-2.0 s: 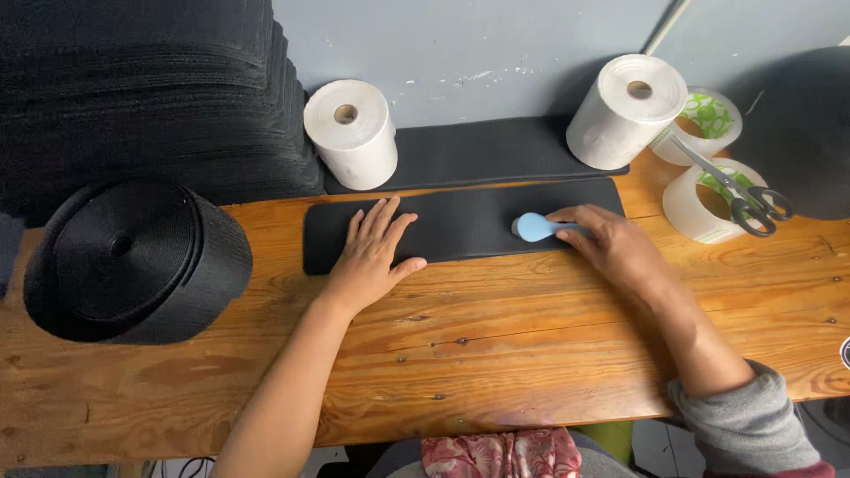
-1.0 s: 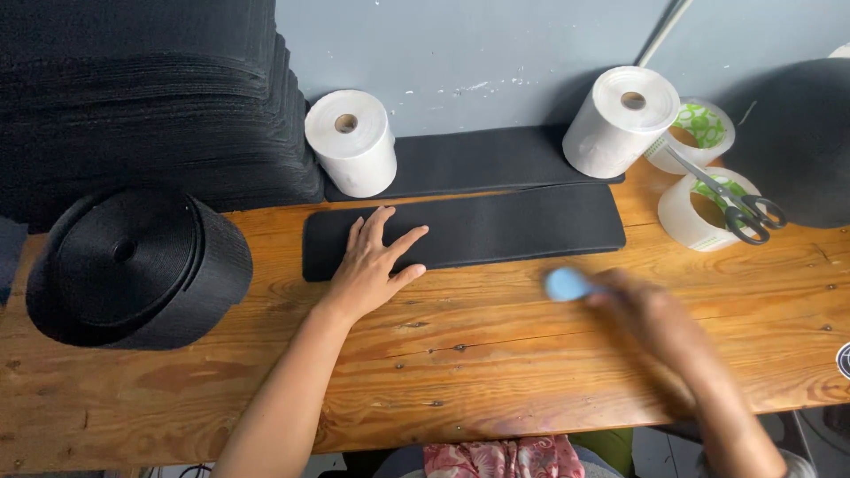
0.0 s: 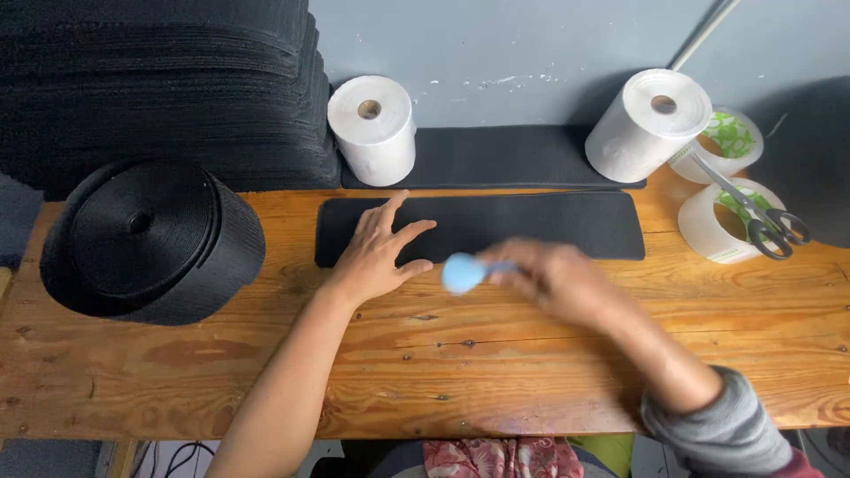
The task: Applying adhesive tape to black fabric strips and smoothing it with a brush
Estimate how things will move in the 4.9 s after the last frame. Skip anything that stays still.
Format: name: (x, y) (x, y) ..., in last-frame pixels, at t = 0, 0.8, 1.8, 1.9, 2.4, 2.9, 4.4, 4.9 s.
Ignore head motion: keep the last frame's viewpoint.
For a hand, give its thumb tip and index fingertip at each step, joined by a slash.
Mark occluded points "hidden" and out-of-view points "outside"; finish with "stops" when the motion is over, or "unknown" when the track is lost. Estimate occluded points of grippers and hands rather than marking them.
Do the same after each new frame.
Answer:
light blue brush: (483, 270) (597, 185) (667, 195) stops
left hand: (434, 262)/(430, 224) (423, 262)/(422, 226) (396, 281)/(401, 215) (395, 279)/(399, 219) (395, 279)/(398, 225) (394, 283)/(396, 229) (410, 277)/(424, 235) (412, 271)/(429, 229)
right hand: (487, 282)/(483, 271) (607, 203)/(606, 189) (583, 259)/(591, 207) (581, 278)/(583, 210) (577, 285)/(569, 234) (596, 256)/(587, 234) (592, 261)/(574, 216) (582, 239)/(570, 217)

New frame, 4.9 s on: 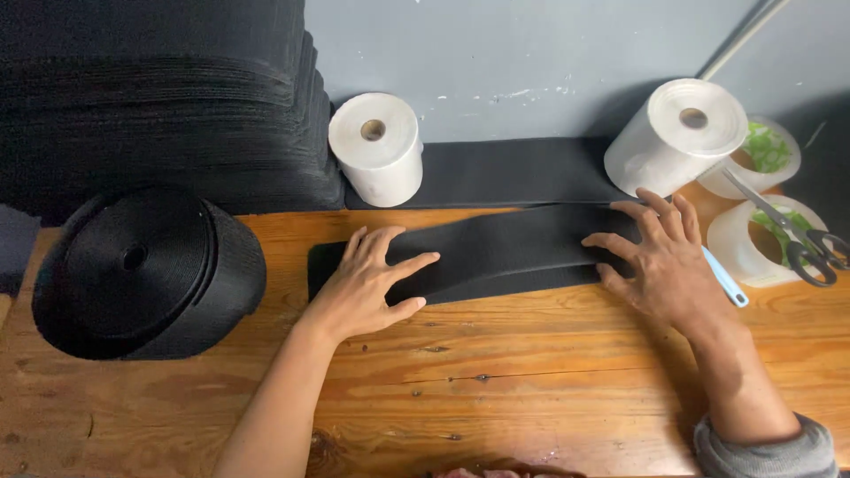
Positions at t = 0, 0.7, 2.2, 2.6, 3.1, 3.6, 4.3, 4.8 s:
two-layer black fabric strip: (502, 247) (500, 258) (489, 247) (488, 259) (487, 249) stops
black strip with cut-out logo: (486, 287) (486, 287) (486, 287) (486, 287) (486, 287) (486, 287) (482, 269) (481, 267)
left hand: (419, 300)/(437, 256) (420, 302)/(427, 266) (370, 264)/(368, 247) (409, 281)/(408, 248) (401, 272)/(395, 244) (408, 264)/(406, 238) (398, 260)/(408, 227) (399, 261)/(397, 232)
right hand: (601, 264)/(588, 241) (547, 285)/(531, 264) (570, 252)/(572, 241) (552, 257)/(559, 251) (589, 268)/(595, 235) (596, 255)/(595, 227) stops

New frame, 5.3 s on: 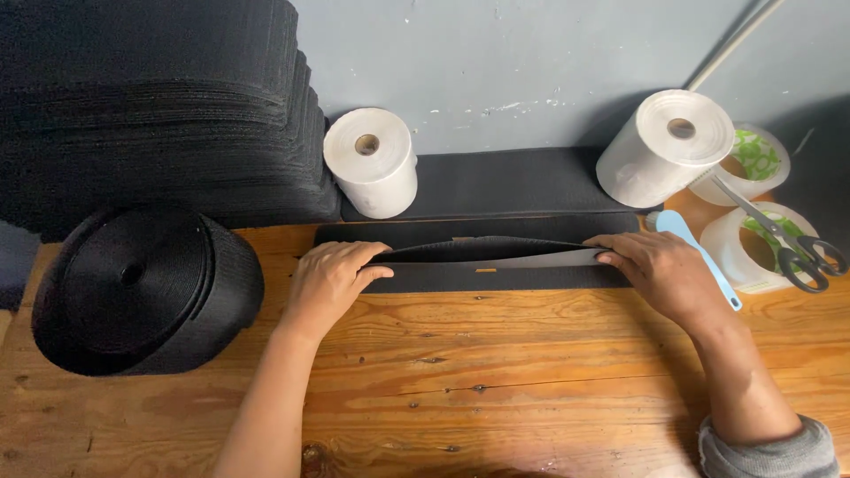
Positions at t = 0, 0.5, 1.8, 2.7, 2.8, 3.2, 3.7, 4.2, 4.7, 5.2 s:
left hand: (391, 273)/(385, 249) (389, 269)/(382, 258) (381, 261)/(369, 252) (375, 259)/(363, 251) (371, 261)/(363, 250) (381, 282)/(372, 242) (389, 262)/(368, 265) (390, 265)/(384, 246) (400, 286)/(397, 245) (414, 277)/(388, 276)
right hand: (603, 259)/(592, 244) (615, 257)/(608, 242) (602, 258)/(597, 239) (603, 255)/(606, 240) (605, 256)/(603, 237) (601, 259)/(600, 235) (605, 254)/(607, 241) (617, 260)/(613, 234) (595, 274)/(582, 237) (580, 263)/(597, 254)

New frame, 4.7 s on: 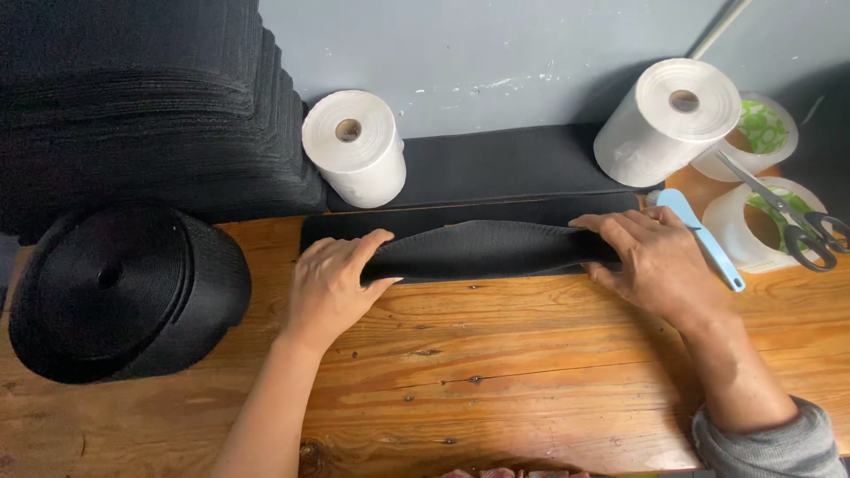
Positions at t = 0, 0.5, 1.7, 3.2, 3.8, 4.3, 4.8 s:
two-layer black fabric strip: (483, 250) (488, 253) (512, 230) (490, 233) (500, 241) (501, 295) (514, 225)
left hand: (392, 278)/(385, 237) (405, 269)/(377, 269) (360, 274)/(355, 270) (321, 240)/(296, 207) (313, 238)/(313, 232) (304, 258)/(318, 245) (306, 245)/(304, 219)
right hand: (593, 260)/(579, 221) (578, 249)/(595, 239) (663, 238)/(649, 224) (670, 222)/(682, 200) (717, 218)/(680, 204) (718, 221)/(705, 206) (714, 217)/(748, 225)

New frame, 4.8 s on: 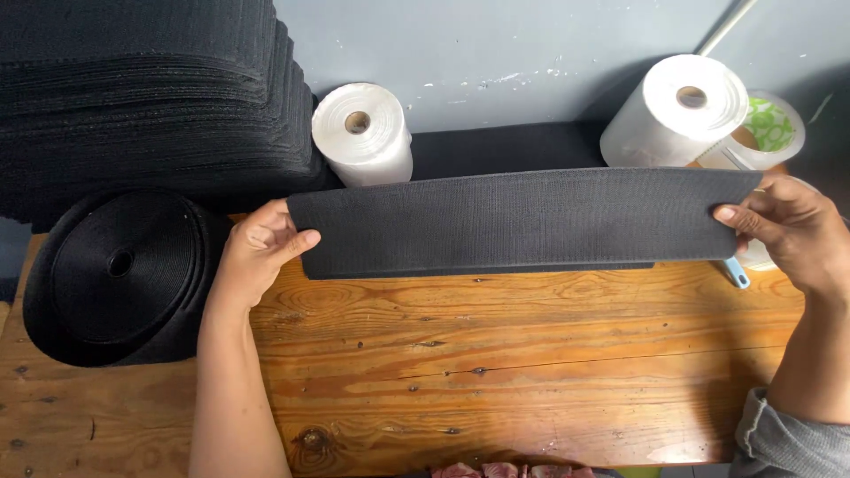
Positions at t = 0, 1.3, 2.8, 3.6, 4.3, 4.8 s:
two-layer black fabric strip: (521, 219) (521, 220) (515, 237) (506, 241) (506, 251) (500, 242)
left hand: (315, 236)/(313, 210) (323, 239)/(341, 226) (350, 230)/(348, 225) (373, 261)/(377, 245) (416, 257)/(413, 236) (417, 248)/(407, 247)
right hand: (721, 214)/(754, 222) (728, 192)/(723, 191) (644, 263)/(642, 215) (613, 240)/(611, 226) (571, 264)/(565, 223) (566, 239)/(572, 237)

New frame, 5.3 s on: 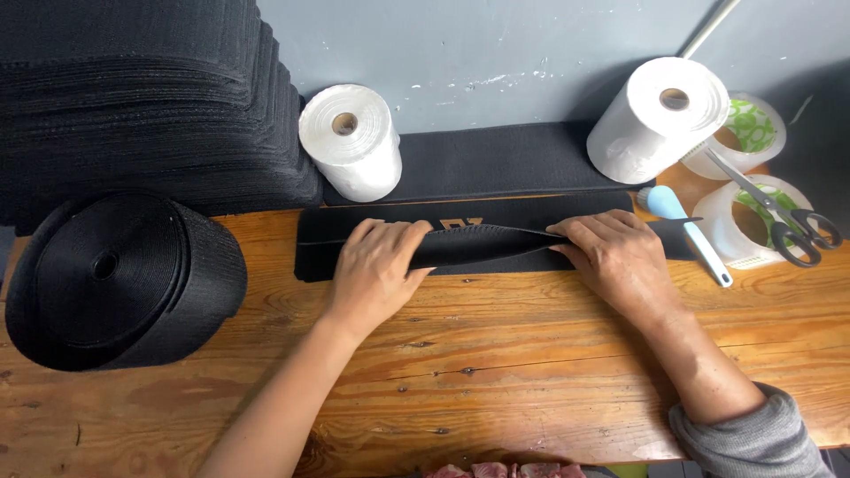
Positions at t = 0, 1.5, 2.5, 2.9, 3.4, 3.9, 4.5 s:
two-layer black fabric strip: (494, 246) (490, 257) (492, 246) (494, 247) (497, 239) (491, 234) (478, 231)
left hand: (427, 266)/(429, 227) (453, 258)/(463, 248) (444, 250)/(454, 242) (445, 251)/(453, 239) (421, 243)/(434, 224) (388, 244)/(377, 239) (363, 246)/(354, 232)
right hand: (554, 241)/(559, 234) (525, 241)/(508, 241) (569, 250)/(567, 226) (579, 253)/(578, 222) (600, 230)/(611, 220) (610, 239)/(617, 218) (606, 240)/(610, 218)

